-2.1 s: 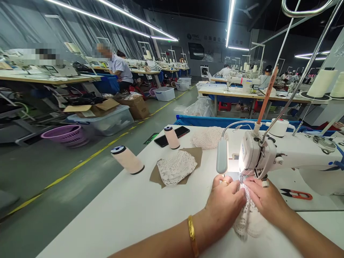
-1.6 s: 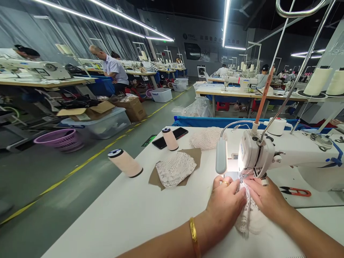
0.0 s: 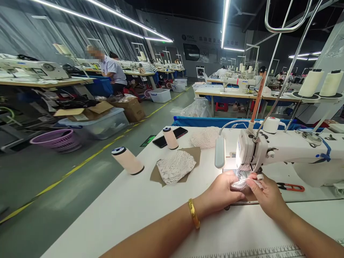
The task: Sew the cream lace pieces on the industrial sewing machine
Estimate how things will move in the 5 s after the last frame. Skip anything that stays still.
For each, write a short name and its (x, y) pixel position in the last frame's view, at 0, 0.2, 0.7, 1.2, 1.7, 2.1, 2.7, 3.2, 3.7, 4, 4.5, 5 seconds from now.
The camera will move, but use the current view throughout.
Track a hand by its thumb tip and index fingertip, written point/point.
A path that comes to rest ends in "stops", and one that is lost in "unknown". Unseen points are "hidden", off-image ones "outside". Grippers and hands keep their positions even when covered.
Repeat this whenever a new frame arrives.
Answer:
cream lace piece: (243, 184) (243, 184) (243, 183) (244, 183) (244, 182) (243, 184) (240, 184) (241, 177) (241, 177) (241, 182) (239, 178) (238, 176)
left hand: (243, 197)/(240, 195) (244, 197)/(239, 198) (243, 193)/(234, 195) (247, 196)/(238, 197) (242, 192)/(234, 195) (237, 196)/(236, 204) (238, 199)/(240, 206) (241, 189)/(239, 195) (241, 180)/(240, 189) (238, 200)/(235, 204) (234, 191)/(233, 197) (234, 192)/(237, 197)
right hand: (249, 179)/(248, 185) (249, 181)/(247, 187) (248, 181)/(246, 187) (250, 180)/(248, 185) (248, 179)/(248, 186) (247, 195)/(248, 201) (246, 197)/(252, 206) (247, 188)/(247, 192) (249, 184)/(241, 186) (251, 197)/(246, 205) (252, 192)/(242, 195) (250, 192)/(243, 197)

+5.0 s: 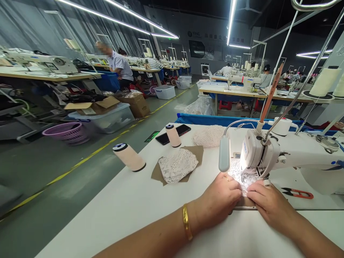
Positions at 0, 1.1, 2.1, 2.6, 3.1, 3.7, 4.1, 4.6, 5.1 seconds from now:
cream lace piece: (242, 178) (239, 170) (246, 204) (245, 200) (243, 191) (244, 185) (242, 176) (238, 169) (237, 170)
left hand: (238, 196)/(241, 200) (239, 184)/(240, 191) (238, 194)/(239, 199) (240, 197)/(242, 199) (237, 189)/(241, 194) (240, 204)/(240, 211) (238, 194)/(240, 200) (239, 184)/(240, 189) (232, 188)/(231, 184)
right hand: (255, 196)/(246, 201) (256, 188)/(246, 187) (259, 195)/(248, 197) (254, 199)/(243, 201) (255, 197)/(243, 197) (255, 200)/(245, 204) (255, 194)/(245, 196) (257, 187)/(245, 182) (255, 193)/(241, 190)

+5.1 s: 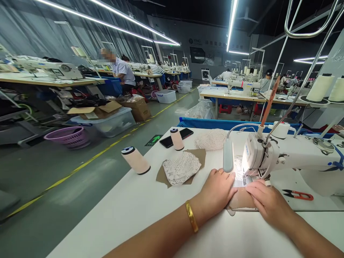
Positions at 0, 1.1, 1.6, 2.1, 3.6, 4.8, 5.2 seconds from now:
cream lace piece: (239, 172) (242, 229) (245, 228) (245, 227) (264, 227) (255, 209) (254, 204)
left hand: (234, 190)/(233, 186) (236, 193)/(240, 200) (240, 193)/(253, 192) (239, 192)/(248, 193) (242, 202)/(242, 202) (244, 196)/(243, 201) (243, 193)/(244, 197)
right hand: (257, 195)/(243, 192) (250, 204)/(250, 202) (253, 203)/(257, 212) (253, 202)/(256, 211) (252, 192)/(254, 196) (256, 193)/(247, 194) (256, 188)/(247, 191)

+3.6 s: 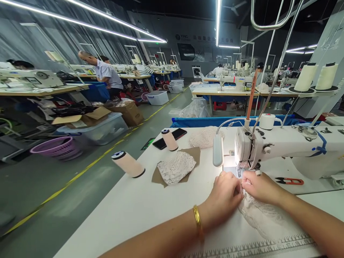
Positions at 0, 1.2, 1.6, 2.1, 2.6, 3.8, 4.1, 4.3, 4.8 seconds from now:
cream lace piece: (258, 214) (249, 199) (248, 194) (248, 194) (248, 194) (243, 181) (243, 182) (243, 181) (243, 178)
left hand: (237, 194)/(236, 193) (238, 188)/(238, 192) (237, 186)/(239, 189) (247, 199)/(239, 198) (242, 191)/(239, 191) (236, 187)/(239, 194) stops
right hand: (246, 184)/(248, 187) (250, 184)/(241, 186) (249, 180)/(241, 183) unknown

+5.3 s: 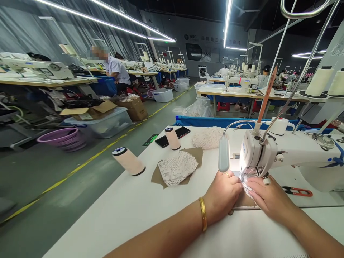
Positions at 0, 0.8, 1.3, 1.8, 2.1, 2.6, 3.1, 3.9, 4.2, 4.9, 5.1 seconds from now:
cream lace piece: (247, 181) (238, 174) (234, 178) (234, 178) (234, 179) (235, 178) (234, 178) (237, 174) (237, 172) (191, 124) (199, 126)
left hand: (239, 186)/(242, 191) (233, 186)/(228, 192) (235, 191)/(238, 200) (240, 192)/(238, 198) (240, 192)/(239, 198) (241, 197)/(241, 201) (241, 196)/(242, 203) (240, 184)/(238, 190) (237, 183)/(237, 187) (190, 114)/(194, 119) (220, 122)/(216, 119)
right hand: (253, 189)/(245, 187) (255, 190)/(246, 189) (255, 193)/(246, 195) (255, 192)/(246, 195) (255, 192)/(245, 194) (254, 194)/(245, 197) (255, 193)/(246, 196) (253, 187)/(245, 178) stops

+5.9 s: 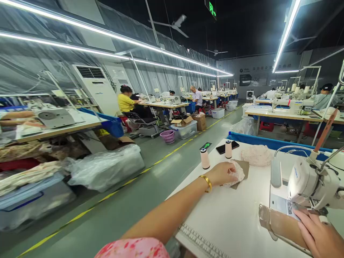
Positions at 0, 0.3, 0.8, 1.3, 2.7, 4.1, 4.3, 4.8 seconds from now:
cream lace piece: (235, 172) (234, 172) (288, 238) (295, 240) (299, 243) (294, 241) (294, 241) (294, 235)
left hand: (236, 179)/(234, 174) (235, 183)/(234, 184) (281, 214)/(282, 218) (286, 219)/(282, 220) (290, 225)/(304, 240) (284, 215)/(288, 223) (286, 219)/(284, 229) (288, 217)/(289, 223)
right hand: (300, 223)/(291, 211) (299, 223)/(291, 210) (300, 222)/(289, 216) (295, 225)/(287, 208) (299, 228)/(297, 227) (296, 217)/(293, 217) (297, 216)/(295, 220) (303, 220)/(291, 219)

